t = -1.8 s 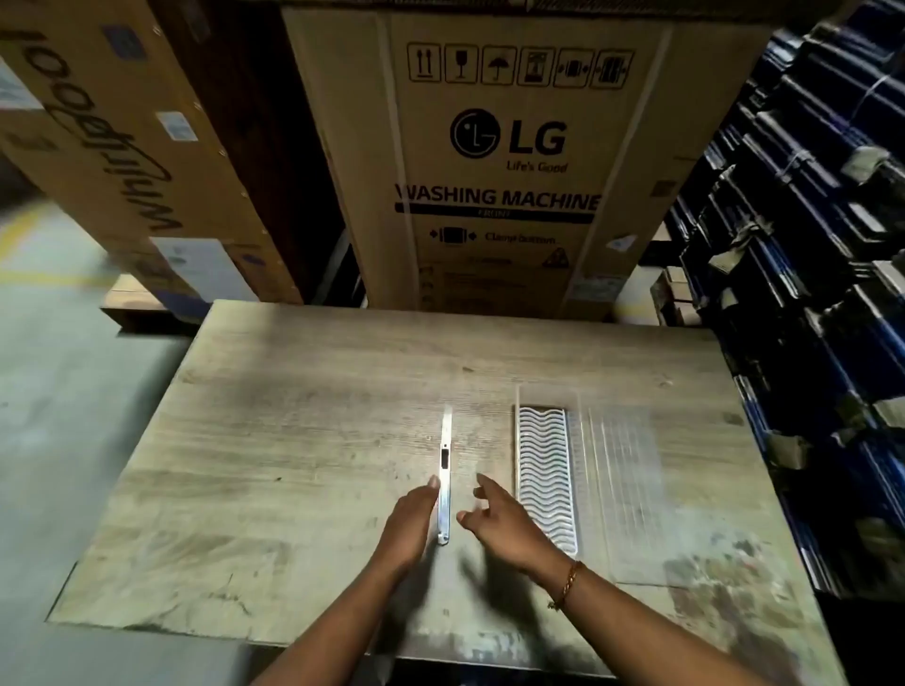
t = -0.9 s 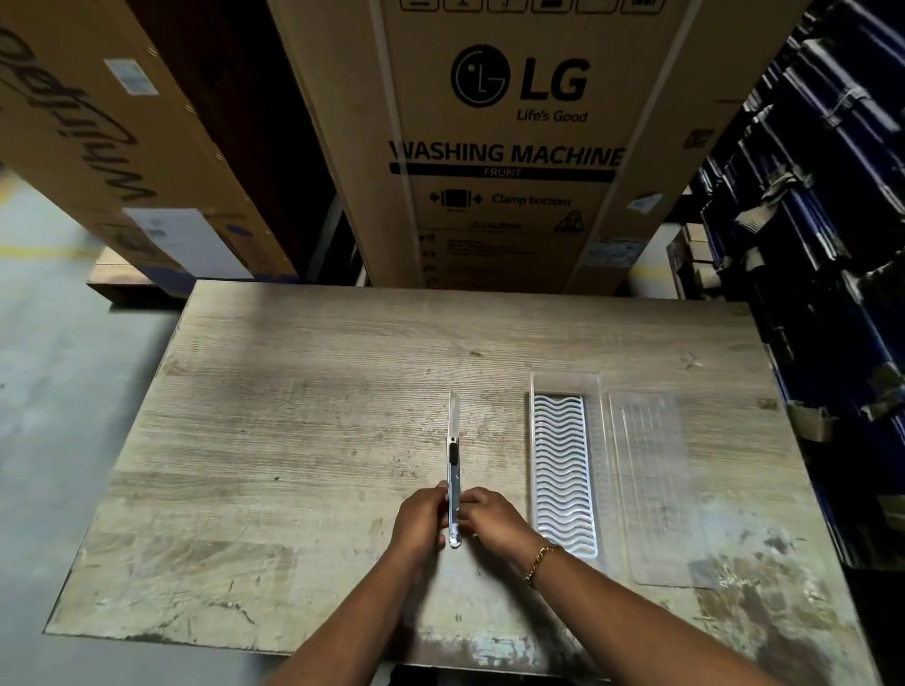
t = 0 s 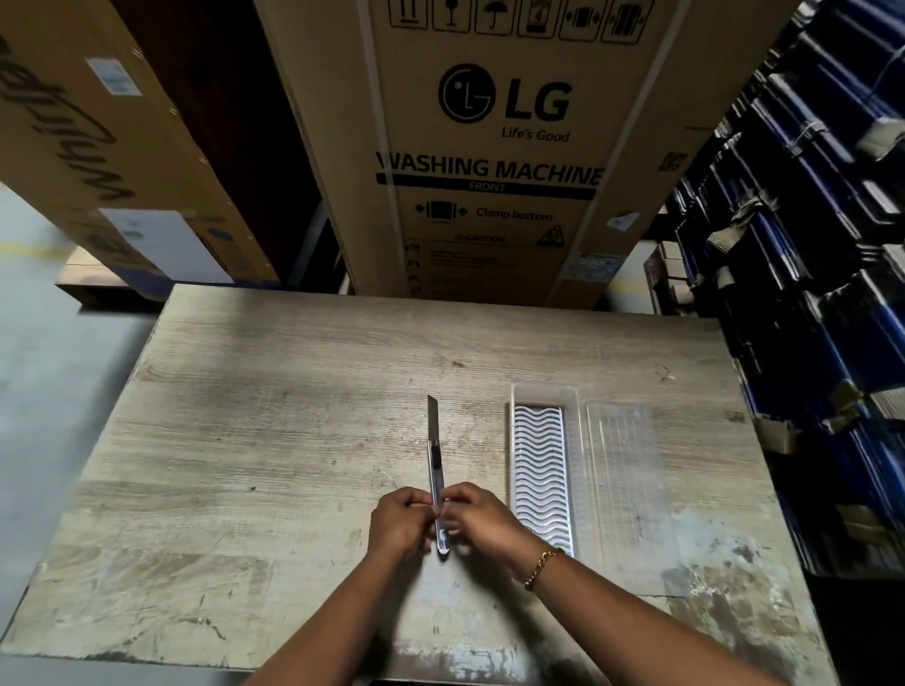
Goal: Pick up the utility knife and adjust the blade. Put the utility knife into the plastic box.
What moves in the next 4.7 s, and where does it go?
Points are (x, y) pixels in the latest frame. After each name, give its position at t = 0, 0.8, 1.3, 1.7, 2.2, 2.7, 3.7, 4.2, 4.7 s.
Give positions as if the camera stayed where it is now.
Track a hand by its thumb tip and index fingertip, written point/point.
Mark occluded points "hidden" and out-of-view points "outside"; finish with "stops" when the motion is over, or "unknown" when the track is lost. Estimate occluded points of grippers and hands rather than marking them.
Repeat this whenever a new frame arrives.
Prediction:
silver utility knife: (436, 478) (476, 440) (483, 449) (485, 447) (488, 444) (484, 438) (499, 457) (548, 488) (551, 501)
left hand: (435, 514)/(435, 509) (467, 479)/(471, 470) (474, 486)/(479, 478) (477, 485)/(483, 476) (480, 475)/(484, 464) (478, 463)/(487, 452) (493, 480)/(499, 471) (545, 501)/(556, 502) (537, 469)/(563, 493)
right hand: (439, 511)/(435, 502) (479, 409)/(472, 392) (481, 401)/(481, 367) (488, 409)/(486, 368) (489, 424)/(490, 377) (487, 444)/(485, 391) (508, 473)/(500, 443) (556, 502)/(546, 482) (561, 505)/(544, 499)

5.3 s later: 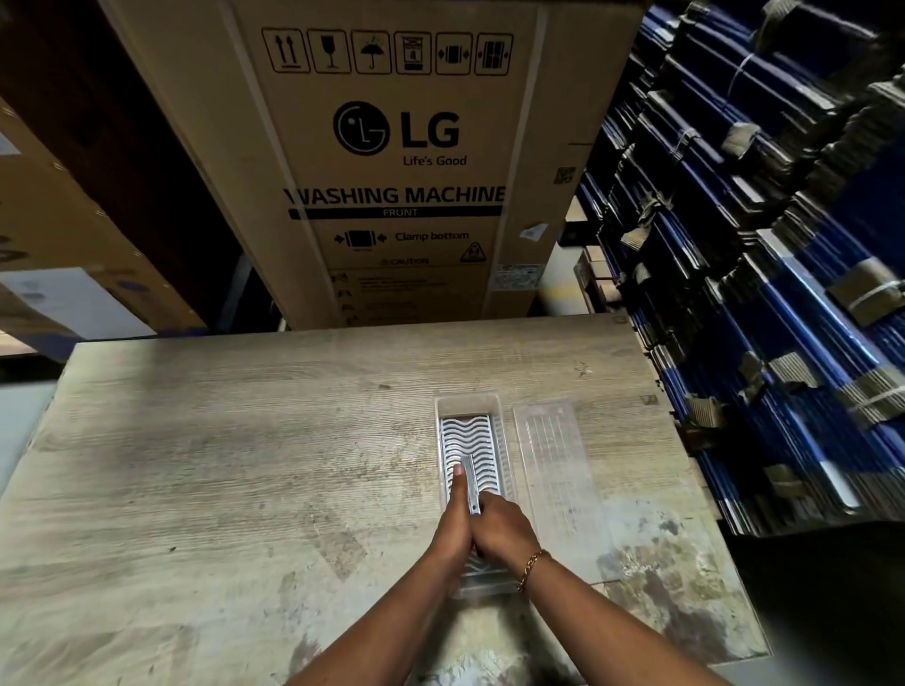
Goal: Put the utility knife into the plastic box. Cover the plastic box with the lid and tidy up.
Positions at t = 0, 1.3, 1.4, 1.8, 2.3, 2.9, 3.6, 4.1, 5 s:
clear plastic lid: (563, 485) (563, 485) (563, 485) (563, 485) (588, 467) (507, 449) (482, 485) stops
left hand: (466, 462)/(497, 488) (580, 502)/(565, 518) (574, 503)/(550, 518) (583, 496)/(554, 520) (606, 534)/(551, 492) (468, 522)/(466, 484) (446, 556)/(449, 518) (444, 561)/(448, 524) (444, 568)/(447, 535)
right hand: (465, 505)/(469, 515) (609, 546)/(610, 545) (614, 556)/(625, 567) (616, 561)/(608, 551) (633, 536)/(630, 525) (556, 520)/(555, 505) (529, 550)/(526, 538) (523, 553)/(523, 542) (524, 563)/(525, 548)

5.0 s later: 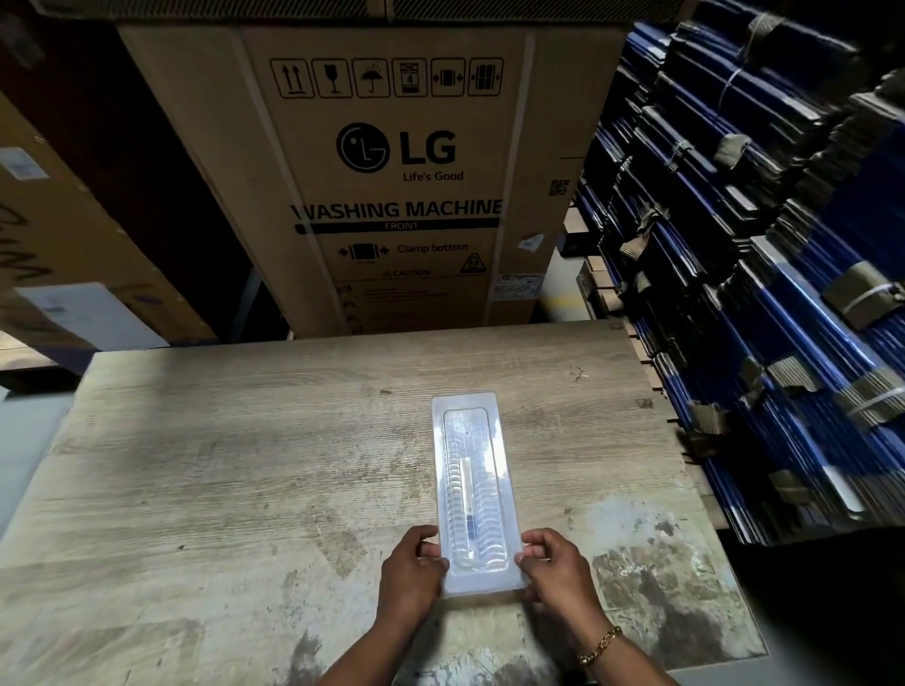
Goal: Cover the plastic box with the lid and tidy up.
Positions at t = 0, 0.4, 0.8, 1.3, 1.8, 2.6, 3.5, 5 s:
left hand: (440, 565)/(443, 533) (435, 560)/(447, 546) (445, 527)/(438, 505) (431, 491)/(439, 491) (436, 495)/(438, 491) (436, 501)/(438, 410) (445, 505)/(439, 419) (452, 538)/(435, 458)
right hand: (519, 561)/(519, 545) (521, 562)/(518, 548) (518, 522)/(520, 499) (506, 477)/(512, 497) (507, 482)/(514, 495) (502, 493)/(489, 401) (499, 501)/(486, 409) (499, 535)/(501, 448)

